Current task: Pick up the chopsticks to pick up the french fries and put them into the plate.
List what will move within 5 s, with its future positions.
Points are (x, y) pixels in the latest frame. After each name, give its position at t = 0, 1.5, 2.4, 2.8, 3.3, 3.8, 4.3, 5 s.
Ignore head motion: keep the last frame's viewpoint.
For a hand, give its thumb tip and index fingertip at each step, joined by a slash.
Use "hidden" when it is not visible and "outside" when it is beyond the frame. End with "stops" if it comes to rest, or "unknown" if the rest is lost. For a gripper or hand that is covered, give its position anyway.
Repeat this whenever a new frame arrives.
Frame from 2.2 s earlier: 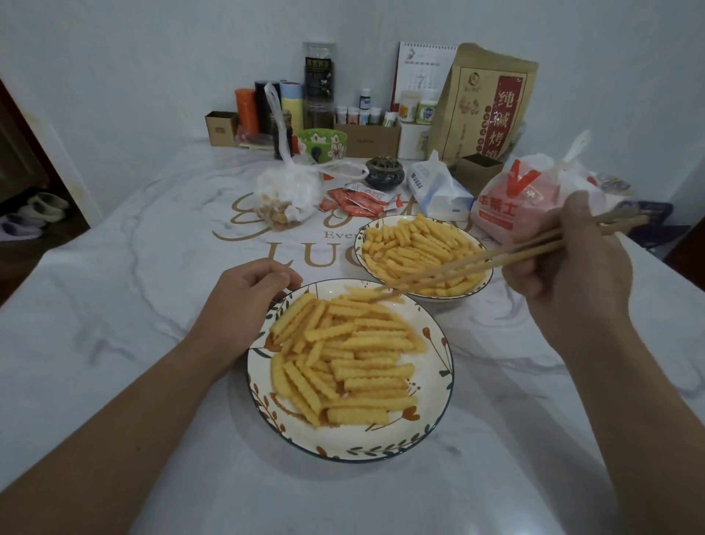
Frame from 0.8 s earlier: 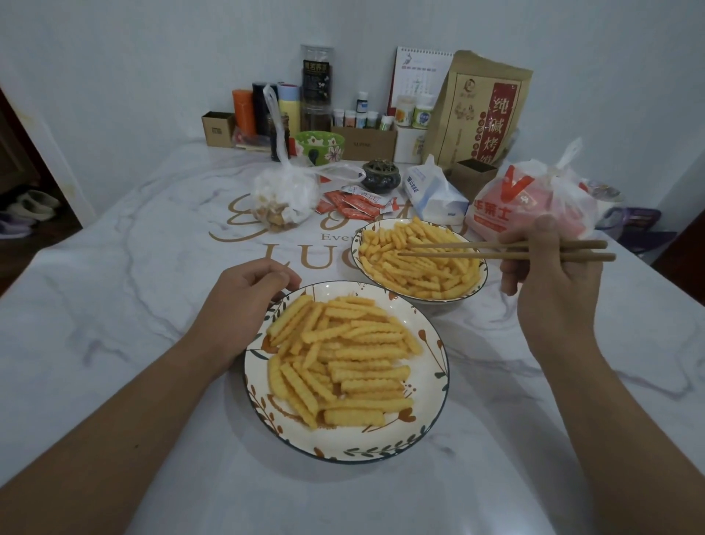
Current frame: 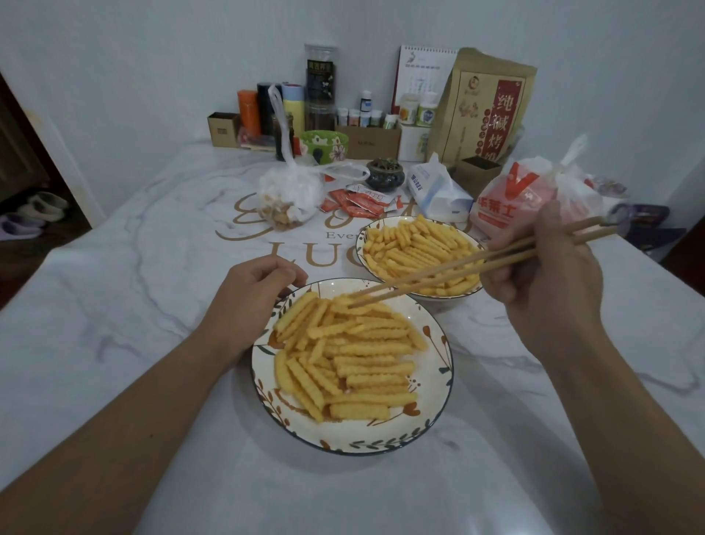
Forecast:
pair of wooden chopsticks: (483, 261) (517, 241) (491, 272) (524, 239) (514, 232) (494, 237) (473, 259) (494, 215)
short crinkle-cut fry: hidden hidden hidden hidden hidden hidden (354, 280) (336, 291)
right hand: (547, 200)/(498, 246) (557, 211)/(514, 237) (553, 205)/(524, 244) (554, 211)/(524, 230) (545, 209)/(511, 227) (527, 213)/(492, 232) (522, 217)/(481, 250) (525, 183)/(493, 207)

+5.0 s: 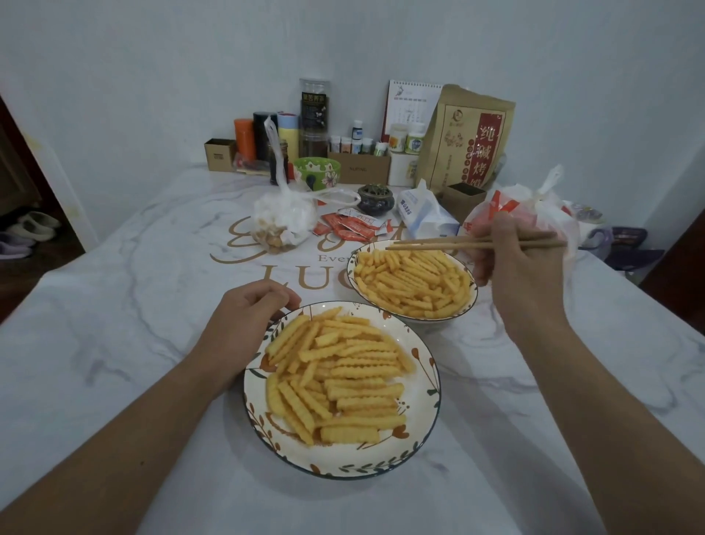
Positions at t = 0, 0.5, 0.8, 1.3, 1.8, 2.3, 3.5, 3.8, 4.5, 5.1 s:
pair of wooden chopsticks: (476, 243) (448, 230) (444, 245) (491, 239) (463, 255) (467, 249) (487, 266) (503, 274) (495, 285) (500, 273)
right hand: (502, 213)/(474, 235) (470, 200)/(443, 222) (459, 213)/(438, 231) (552, 190)/(503, 223) (488, 207)/(462, 241) (510, 188)/(468, 232) (519, 222)/(489, 252) (533, 226)/(507, 260) (569, 214)/(528, 258) (537, 223)/(511, 253)

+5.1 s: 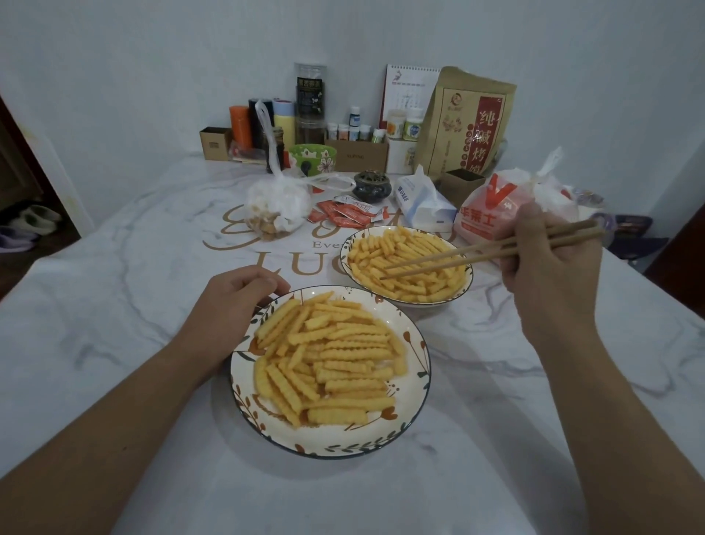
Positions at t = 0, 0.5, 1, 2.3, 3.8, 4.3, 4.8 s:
pair of wooden chopsticks: (492, 252) (477, 254) (423, 272) (481, 259) (464, 260) (464, 289) (507, 272)
slim crinkle-cut fry: hidden hidden (298, 322) (257, 351) stops
golden crinkle-cut fry: hidden hidden hidden hidden (357, 376) (357, 376) (372, 366)
right hand: (530, 199)/(503, 230) (514, 207)/(477, 243) (496, 214)/(462, 251) (508, 207)/(477, 246) (518, 196)/(480, 243) (488, 222)/(479, 269) (540, 213)/(533, 246)

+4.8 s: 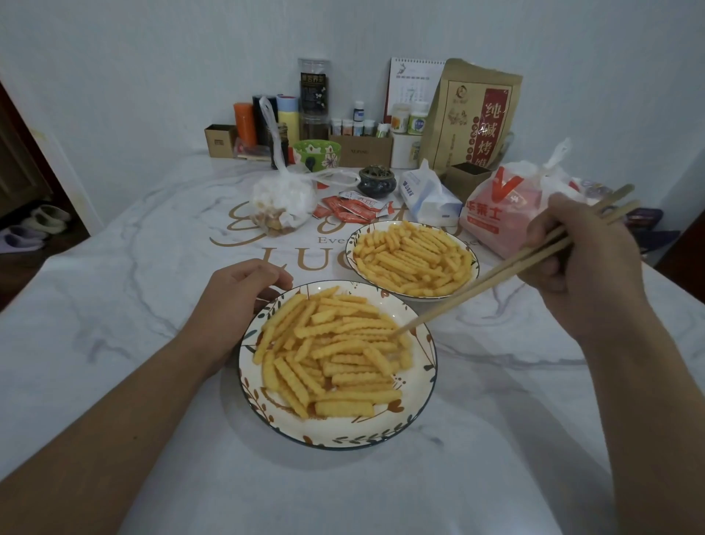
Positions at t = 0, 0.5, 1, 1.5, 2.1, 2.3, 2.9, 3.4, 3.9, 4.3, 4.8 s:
pair of wooden chopsticks: (513, 265) (472, 251) (495, 242) (388, 293) (491, 246) (474, 252) (479, 243) (461, 295) (515, 233) (483, 251) (499, 244)
long crinkle-cut fry: hidden hidden (372, 259) (272, 360) stops
long crinkle-cut fry: hidden hidden hidden hidden hidden hidden (366, 273) (357, 395) (349, 419) stops
left hand: (272, 274)/(290, 288) (272, 274)/(291, 288) (270, 271)/(289, 286) (257, 263)/(279, 273) (262, 265)/(284, 276) (262, 266)/(284, 276) (262, 266)/(284, 279) (263, 267)/(285, 278) (267, 268)/(287, 279) stops
right hand: (547, 205)/(540, 238) (499, 210)/(467, 239) (575, 193)/(510, 229) (442, 218)/(404, 272) (520, 201)/(486, 234) (497, 211)/(465, 238) (555, 201)/(507, 230) (511, 200)/(486, 258) (561, 196)/(514, 228) (511, 211)/(477, 239) (576, 197)/(520, 229)

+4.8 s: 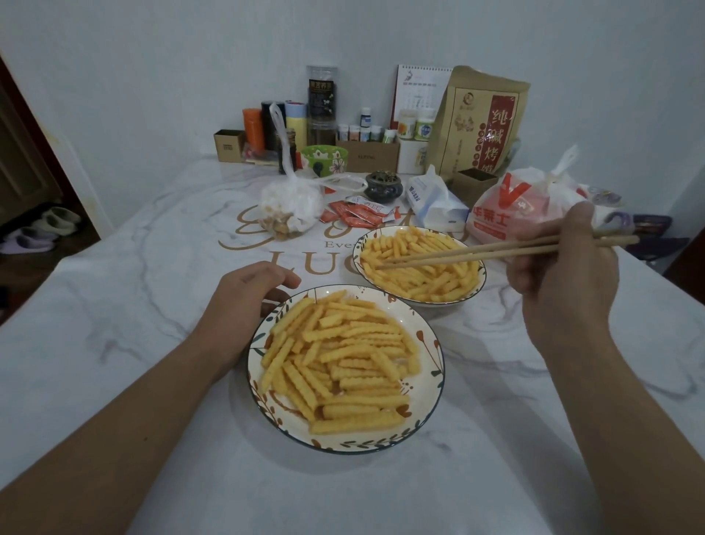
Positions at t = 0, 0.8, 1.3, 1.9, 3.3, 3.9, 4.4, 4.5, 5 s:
pair of wooden chopsticks: (507, 250) (489, 246) (450, 260) (467, 280) (465, 253) (445, 286) (488, 250) (503, 245) (457, 253)
thick crinkle-cut fry: (383, 266) (358, 385) stops
right hand: (585, 204)/(529, 236) (541, 204)/(513, 233) (479, 222)/(453, 255) (509, 217)/(499, 253) (494, 233)/(465, 247) (484, 234)/(475, 267) (519, 222)/(511, 240) (544, 216)/(519, 235) (486, 218)/(457, 248)

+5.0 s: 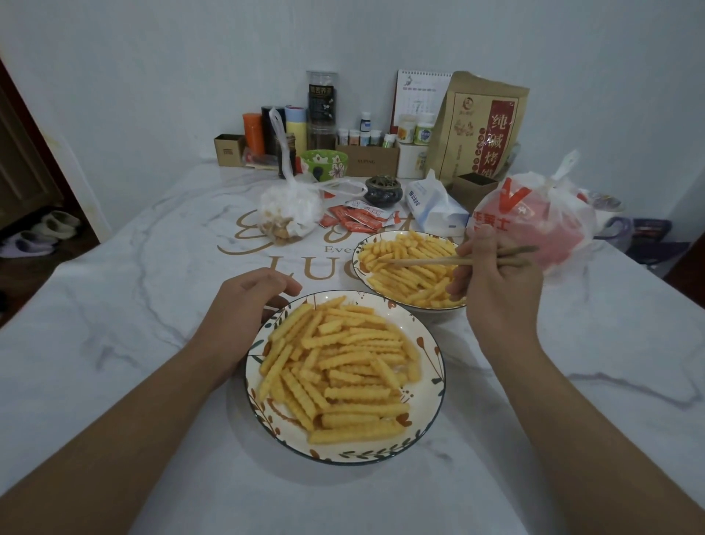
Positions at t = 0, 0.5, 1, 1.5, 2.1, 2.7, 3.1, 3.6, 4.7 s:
pair of wooden chopsticks: (458, 259) (487, 253) (476, 258) (434, 277) (439, 278) (433, 276) (433, 269) (480, 265) (443, 276)
left hand: (281, 283)/(299, 295) (280, 282)/(298, 294) (281, 283)/(301, 295) (278, 281)/(297, 293) (271, 264)/(297, 293) (275, 268)/(297, 293) stops
right hand: (487, 223)/(457, 254) (519, 221)/(481, 243) (511, 223)/(471, 258) (490, 221)/(453, 262) (505, 217)/(469, 257) (491, 219)/(453, 258) (489, 222)/(444, 257) (513, 224)/(479, 255) (516, 214)/(476, 255)

